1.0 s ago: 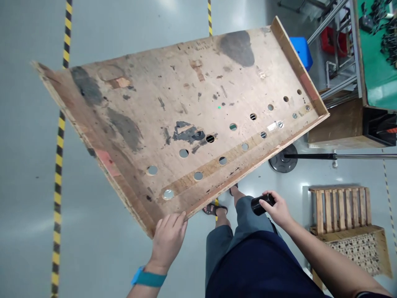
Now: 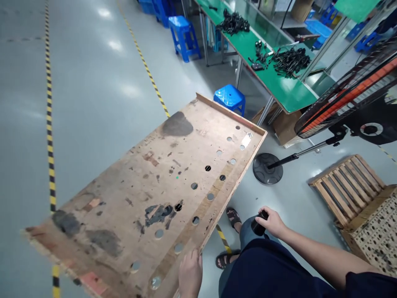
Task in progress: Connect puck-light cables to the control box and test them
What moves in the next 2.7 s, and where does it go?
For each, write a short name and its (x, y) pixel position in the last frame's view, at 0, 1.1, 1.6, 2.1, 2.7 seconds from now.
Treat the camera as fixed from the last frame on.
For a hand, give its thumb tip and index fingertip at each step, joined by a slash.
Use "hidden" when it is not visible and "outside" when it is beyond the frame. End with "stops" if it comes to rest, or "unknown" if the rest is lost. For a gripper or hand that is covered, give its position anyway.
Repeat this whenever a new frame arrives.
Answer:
black cylindrical tube: (260, 223) outside outside (283, 226) (216, 158)
long wooden strip: (225, 202) (211, 207) (217, 192) (177, 194) (181, 202)
left hand: (197, 255)/(197, 256) (231, 207)/(224, 205) (228, 210)/(222, 215) (163, 271)/(178, 242) (180, 252)/(178, 243)
right hand: (258, 219)/(259, 216) outside (328, 291)/(321, 290) (281, 224)/(282, 216) (215, 163)/(215, 158)

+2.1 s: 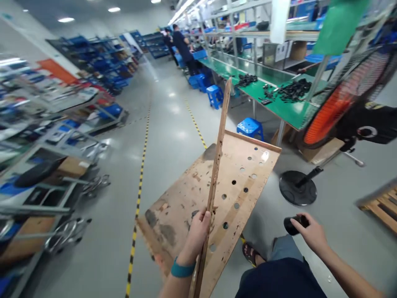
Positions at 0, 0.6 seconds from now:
black cylindrical tube: (295, 223) (238, 171)
long wooden strip: (212, 190) (215, 201)
left hand: (208, 212)/(214, 211) (215, 219)/(213, 217)
right hand: (292, 219)/(295, 217) (237, 175)/(237, 172)

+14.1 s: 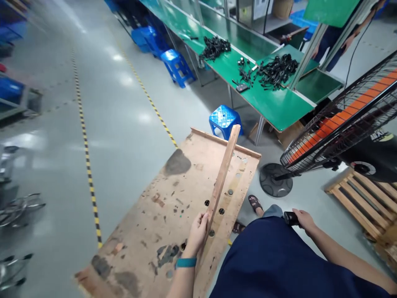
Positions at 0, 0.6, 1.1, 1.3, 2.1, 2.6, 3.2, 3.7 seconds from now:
black cylindrical tube: (292, 219) (287, 216) (285, 218) (285, 218) (278, 221) (270, 227) (252, 207) (255, 196)
long wooden strip: (212, 211) (206, 227) (208, 230) (210, 227) (209, 229) (219, 231) (228, 232) (223, 240)
left hand: (207, 214)/(209, 218) (196, 243)/(199, 248) (195, 256)/(201, 256) (195, 260)/(202, 256) (213, 243)/(208, 239) unknown
right hand: (293, 208)/(294, 216) (287, 207)/(289, 213) (284, 208)/(287, 214) (284, 208)/(287, 215) (278, 212)/(279, 215) (260, 211)/(268, 218) (245, 194)/(247, 199) (247, 187)/(250, 190)

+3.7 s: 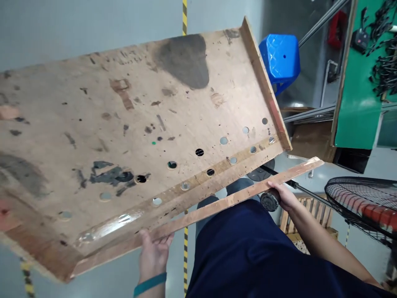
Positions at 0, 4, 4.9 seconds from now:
black cylindrical tube: (270, 199) (249, 140) (249, 140)
long wooden strip: (202, 214) (221, 196) (214, 198)
right hand: (269, 183)/(265, 186) (275, 159)/(274, 164) (276, 159)/(277, 163)

